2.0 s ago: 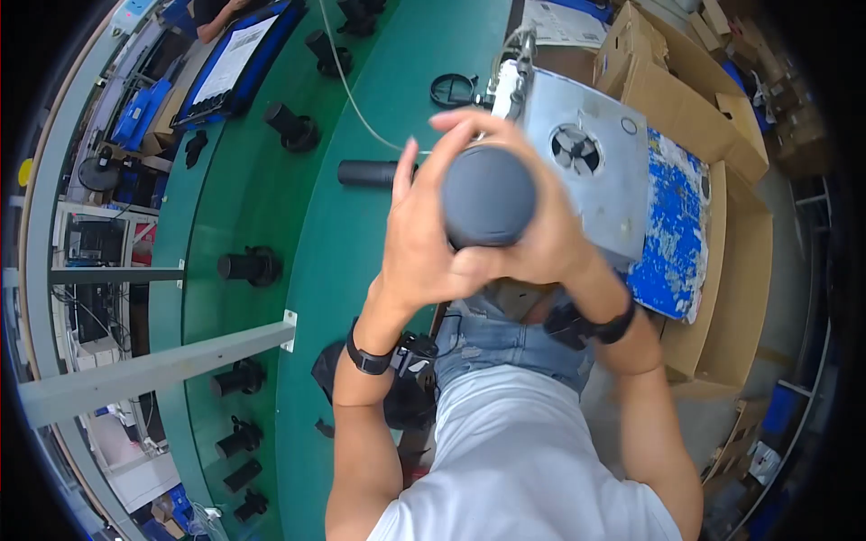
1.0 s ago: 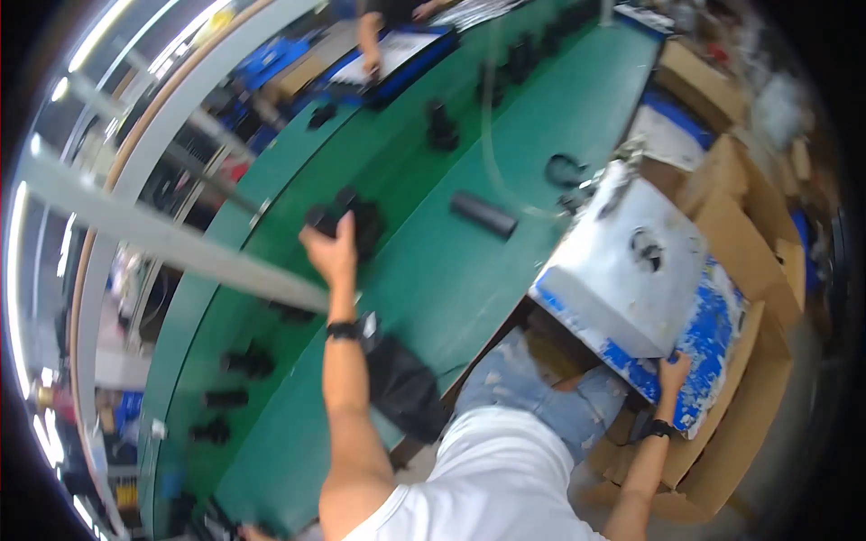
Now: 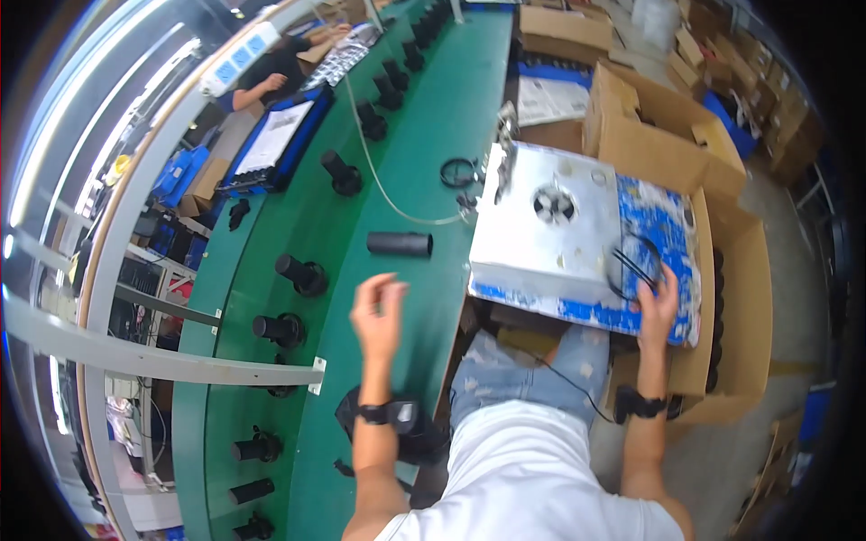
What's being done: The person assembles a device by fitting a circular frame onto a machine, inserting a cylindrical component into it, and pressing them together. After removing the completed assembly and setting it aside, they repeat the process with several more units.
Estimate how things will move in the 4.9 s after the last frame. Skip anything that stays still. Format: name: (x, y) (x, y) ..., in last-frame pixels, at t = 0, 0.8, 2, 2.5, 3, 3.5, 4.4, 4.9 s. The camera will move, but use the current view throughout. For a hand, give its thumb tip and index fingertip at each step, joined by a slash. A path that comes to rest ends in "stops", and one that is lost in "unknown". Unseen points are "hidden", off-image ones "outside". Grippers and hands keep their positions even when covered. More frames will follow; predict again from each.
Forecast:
black circular frame: (633, 266) (566, 305) (567, 289) (568, 251) (557, 204) stops
left hand: (390, 287)/(386, 275) (547, 281)/(558, 305) (548, 274)/(553, 281) (562, 253)/(554, 228) (549, 202)/(547, 181) (545, 206)/(536, 183) (453, 155)/(446, 160) (549, 232)/(542, 219)
right hand: (643, 286)/(658, 266) (617, 293)/(583, 278) (566, 295)/(568, 269) (568, 256)/(574, 238) (564, 207)/(568, 189) (561, 212)/(571, 190) (548, 226)/(571, 192) (556, 205)/(558, 197)

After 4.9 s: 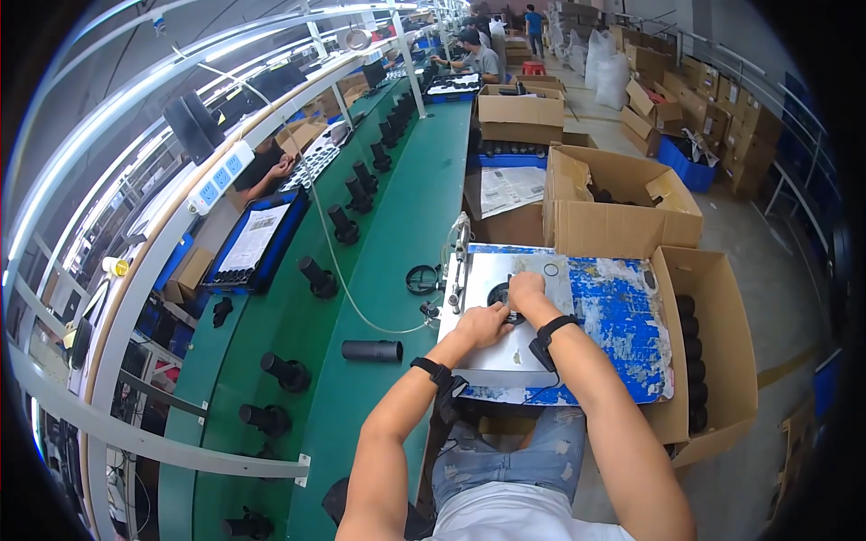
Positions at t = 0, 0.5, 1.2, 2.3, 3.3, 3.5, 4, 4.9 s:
black perforated cylinder: (372, 352) (372, 352) (381, 349) (540, 403) (533, 405) (538, 402) (521, 292) (511, 285)
left hand: (511, 328)/(504, 316) (517, 329)/(506, 321) (381, 360)/(374, 331) (509, 391)/(515, 341) (521, 412)/(517, 370) (509, 381)/(506, 380) (497, 418)/(507, 417) (498, 426)/(506, 426)
right hand: (517, 299)/(519, 290) (523, 298)/(525, 291) (547, 281)/(549, 288) (584, 404)/(540, 397) (594, 393)/(574, 394) (564, 423)/(587, 373) (533, 290)/(543, 264) (497, 294)/(504, 275)

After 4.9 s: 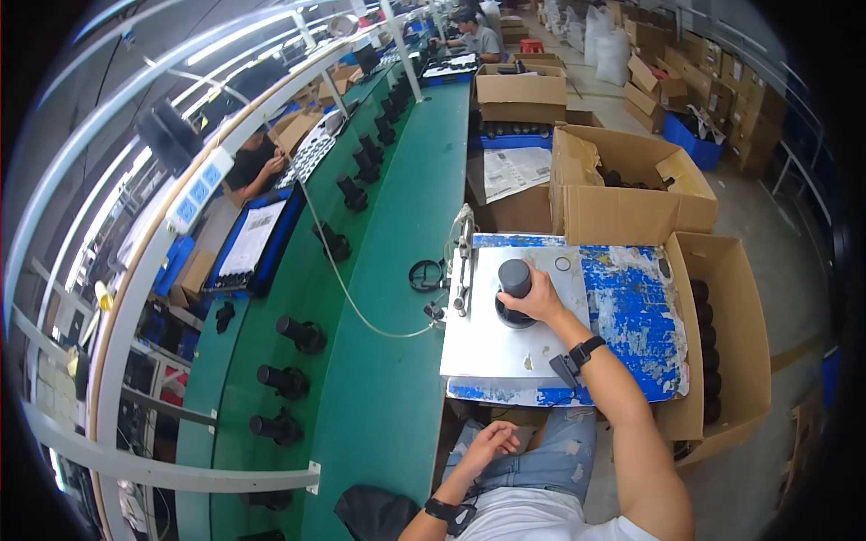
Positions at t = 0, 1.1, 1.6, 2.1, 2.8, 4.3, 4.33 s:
left hand: (506, 429)/(515, 428) (532, 269)/(528, 268) (531, 269)/(527, 269) (532, 271)/(530, 271) (515, 256)/(515, 261) (389, 294)/(396, 293) (386, 296)/(393, 295)
right hand: (501, 293)/(508, 271) (495, 299)/(509, 275) (499, 303)/(511, 279) (499, 304)/(511, 281) (496, 304)/(516, 269) (509, 298)/(529, 276) (509, 299)/(527, 277)

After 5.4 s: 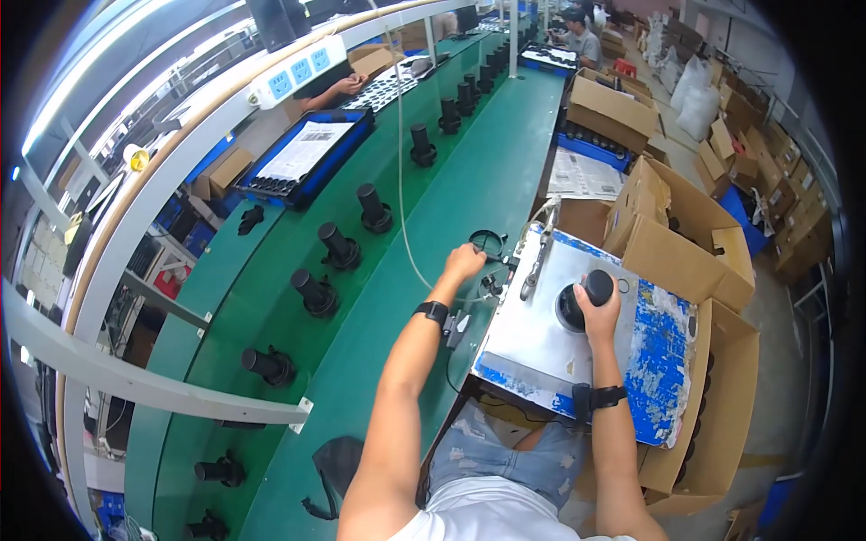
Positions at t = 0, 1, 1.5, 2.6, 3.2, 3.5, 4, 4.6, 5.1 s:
black circular frame: (575, 308) (575, 308) (575, 308) (575, 308) (575, 308) (575, 308) (575, 308) (658, 221) (601, 358)
black perforated cylinder: (593, 292) (594, 292) (594, 296) (598, 295) (598, 297) (596, 296) (597, 295) (695, 239) (634, 337)
left hand: (483, 254)/(475, 253) (493, 254)/(490, 255) (485, 258)/(483, 260) (495, 256)/(492, 259) (493, 255)/(491, 259) (492, 254)/(489, 260) (492, 253)/(491, 257) (492, 257)/(484, 262) (485, 274)/(483, 263)
right hand: (577, 289)/(593, 280) (584, 283)/(598, 275) (584, 285)/(597, 276) (592, 282)/(604, 276) (587, 290)/(597, 279) (587, 289)/(596, 279) (588, 287)/(596, 278) (718, 235)/(718, 218) (650, 325)/(646, 297)

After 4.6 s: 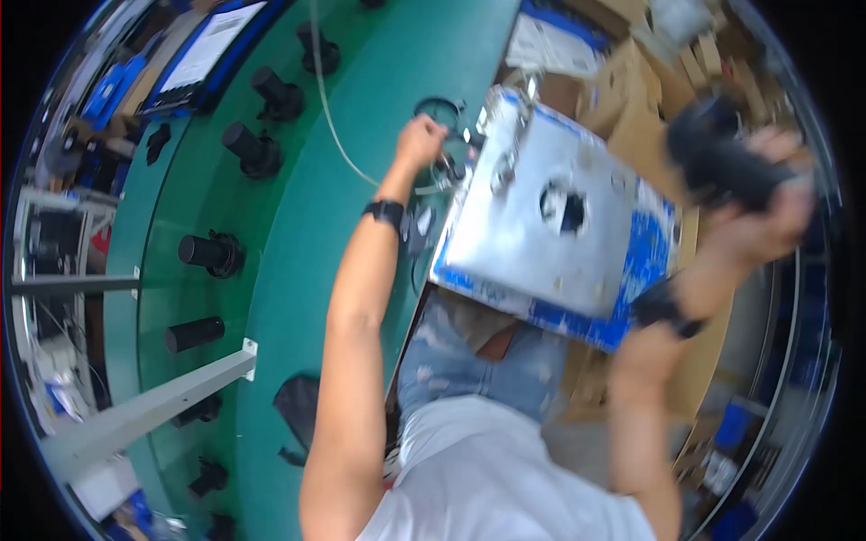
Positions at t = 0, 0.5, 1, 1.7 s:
black circular frame: (704, 133) (616, 299) (508, 358) (437, 336)
black perforated cylinder: (741, 173) (659, 279) (550, 327) (466, 276)
left hand: (447, 130)/(437, 136) (441, 156)/(438, 141) (517, 365)/(472, 274) (418, 356)/(462, 273)
right hand: (775, 187)/(770, 162) (686, 273)/(679, 228) (549, 378)/(574, 299) (438, 341)/(459, 202)

